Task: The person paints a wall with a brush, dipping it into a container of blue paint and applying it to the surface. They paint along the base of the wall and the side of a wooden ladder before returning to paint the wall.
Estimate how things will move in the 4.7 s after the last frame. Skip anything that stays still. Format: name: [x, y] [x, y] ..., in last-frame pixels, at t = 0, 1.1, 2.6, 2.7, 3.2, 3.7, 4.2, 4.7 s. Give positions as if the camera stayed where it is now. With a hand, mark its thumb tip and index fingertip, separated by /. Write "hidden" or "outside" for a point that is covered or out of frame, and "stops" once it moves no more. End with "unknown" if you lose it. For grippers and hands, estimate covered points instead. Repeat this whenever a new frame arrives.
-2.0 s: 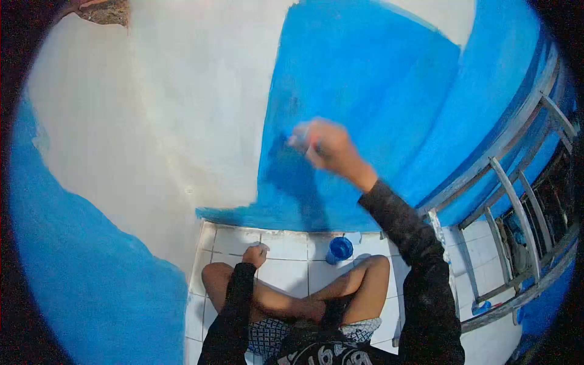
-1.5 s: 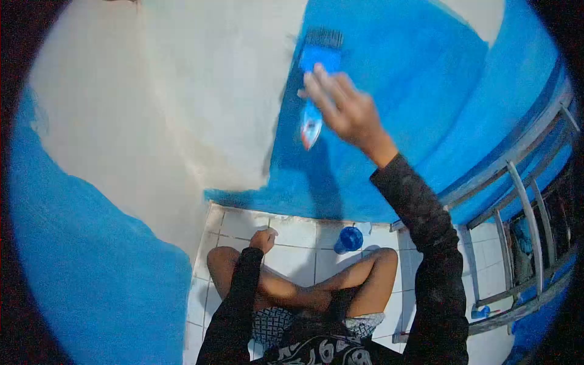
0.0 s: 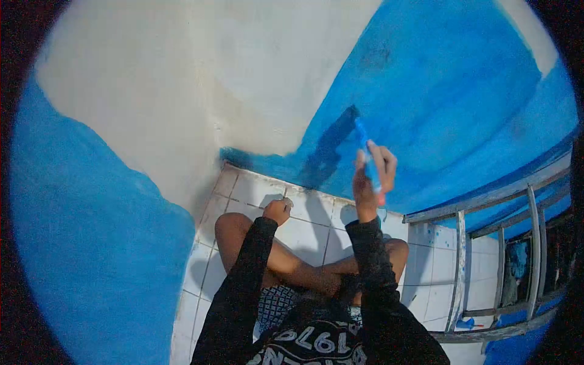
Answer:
blue paintbrush with red-tipped handle: [366, 151] [298, 181] [297, 181] [299, 181] [293, 189] [375, 191] [345, 179] [331, 173]
right hand: [366, 154]/[374, 145] [296, 189]/[302, 184] [295, 187]/[299, 184] [295, 186]/[302, 183] [294, 199]/[298, 185] [374, 192]/[377, 189] [348, 186]/[350, 172] [337, 182]/[336, 170]

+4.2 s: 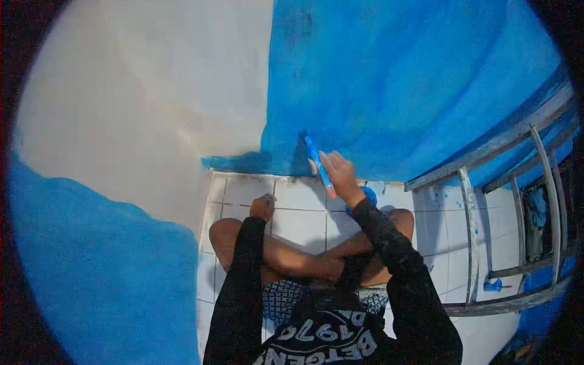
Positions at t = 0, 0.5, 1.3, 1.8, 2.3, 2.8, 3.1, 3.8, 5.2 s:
blue paintbrush with red-tipped handle: [317, 162] [301, 159] [284, 173] [243, 189] [283, 181] [215, 172] [257, 175] [280, 181] [225, 181]
left hand: [273, 199]/[272, 199] [273, 203]/[273, 200] [269, 203]/[270, 202] [282, 213]/[282, 212] [275, 214]/[274, 214] [280, 214]/[280, 210] [278, 215]/[278, 213] [275, 219]/[274, 219] [282, 219]/[281, 214]
right hand: [323, 168]/[320, 153] [310, 166]/[306, 155] [291, 185]/[289, 168] [250, 201]/[244, 184] [279, 194]/[282, 181] [224, 181]/[221, 172] [260, 186]/[257, 174] [284, 192]/[282, 177] [233, 191]/[224, 175]

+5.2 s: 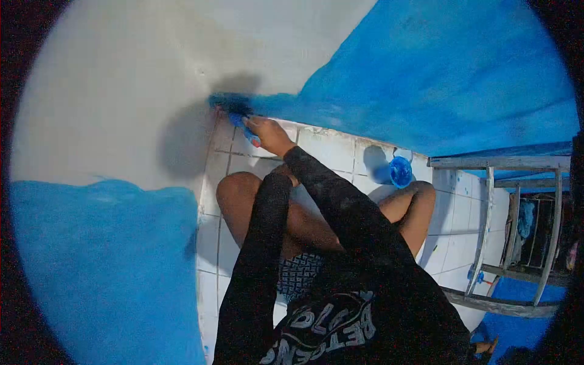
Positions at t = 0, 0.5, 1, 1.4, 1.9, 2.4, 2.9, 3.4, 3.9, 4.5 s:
blue paintbrush with red-tipped handle: [243, 126] [306, 136] [349, 148] [307, 132] [349, 160] [407, 173] [442, 174] [439, 173] [348, 150] [389, 161]
cup of blue paint: [397, 172] [397, 172] [397, 172] [397, 172] [397, 172] [397, 172] [395, 172] [391, 172] [332, 181] [337, 177]
left hand: [302, 175]/[299, 168] [299, 177]/[294, 174] [299, 171]/[294, 170] [296, 175]/[292, 175] [301, 171]/[294, 169] [306, 175]/[298, 175] [402, 193]/[393, 150] [405, 189]/[387, 148] [349, 197]/[327, 159] [356, 192]/[331, 156]
right hand: [253, 139]/[242, 118] [312, 148]/[307, 128] [345, 162]/[348, 150] [314, 149]/[312, 126] [345, 175]/[350, 153] [403, 179]/[403, 168] [452, 183]/[445, 177] [448, 183]/[439, 177] [351, 160]/[354, 146] [387, 172]/[391, 163]

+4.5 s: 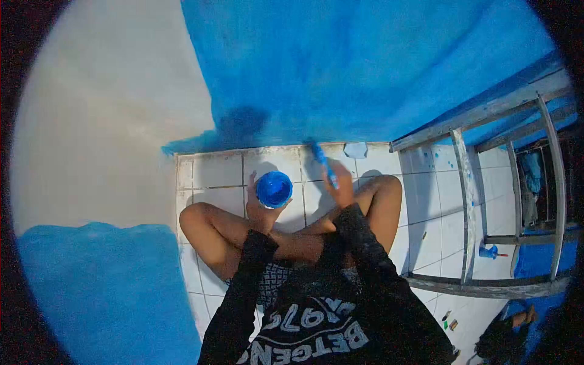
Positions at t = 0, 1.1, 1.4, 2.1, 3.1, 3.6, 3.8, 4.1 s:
blue paintbrush with red-tipped handle: [322, 161] [315, 152] [374, 152] [345, 147] [405, 149] [326, 158] [355, 149] [396, 150]
right hand: [324, 172]/[325, 163] [320, 162]/[319, 149] [374, 161]/[373, 145] [349, 157]/[347, 141] [401, 157]/[404, 151] [327, 164]/[334, 152] [355, 156]/[360, 150] [394, 148]/[396, 148]

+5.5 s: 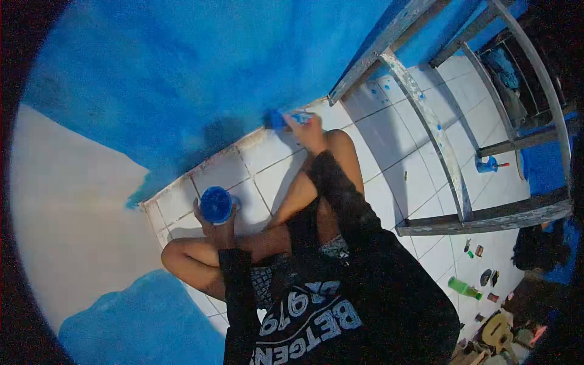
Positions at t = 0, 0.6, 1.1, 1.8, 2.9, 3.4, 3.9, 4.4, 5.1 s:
blue paintbrush with red-tipped handle: [286, 119] [292, 121] [318, 105] [245, 147] [238, 141] [176, 188] [246, 150] [216, 160] [196, 170]
cup of blue paint: [215, 205] [217, 203] [211, 205] [214, 206] [197, 220] [205, 218] [202, 218] stops
left hand: [234, 206]/[197, 199] [236, 205]/[198, 198] [231, 203]/[189, 202] [234, 205]/[195, 201] [215, 213]/[182, 223] [219, 212]/[190, 222] [217, 215]/[186, 221] [215, 213]/[187, 221] [212, 213]/[181, 222]
right hand: [285, 116]/[286, 119] [287, 124]/[293, 116] [323, 103]/[327, 107] [253, 156]/[248, 139] [245, 150]/[242, 135] [183, 191]/[171, 183] [245, 154]/[245, 144] [225, 163]/[214, 156] [211, 176]/[197, 167]

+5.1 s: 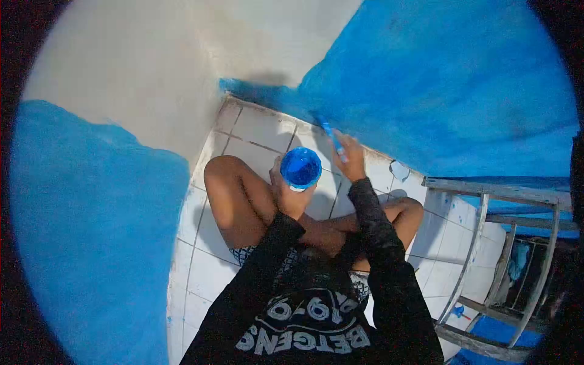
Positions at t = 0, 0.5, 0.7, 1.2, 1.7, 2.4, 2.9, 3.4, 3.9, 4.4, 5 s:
blue paintbrush with red-tipped handle: [329, 133] [405, 173] [379, 156] [396, 105] [562, 135] [490, 67] [393, 105] [549, 70] [359, 115] hidden [368, 140]
cup of blue paint: [300, 169] [315, 171] [314, 172] [305, 170] [303, 169] [309, 172] [311, 175] [314, 176] [312, 176] [312, 174] [309, 171]
left hand: [315, 178]/[284, 156] [328, 183]/[298, 155] [329, 184]/[298, 157] [320, 180]/[287, 158] [317, 179]/[287, 156] [326, 185]/[295, 158] [327, 188]/[294, 159] [327, 189]/[297, 158] [326, 188]/[297, 160] [325, 187]/[298, 159] [320, 187]/[294, 158]
right hand: [334, 149]/[335, 133] [406, 178]/[411, 173] [378, 162]/[382, 155] [394, 114]/[401, 106] unknown

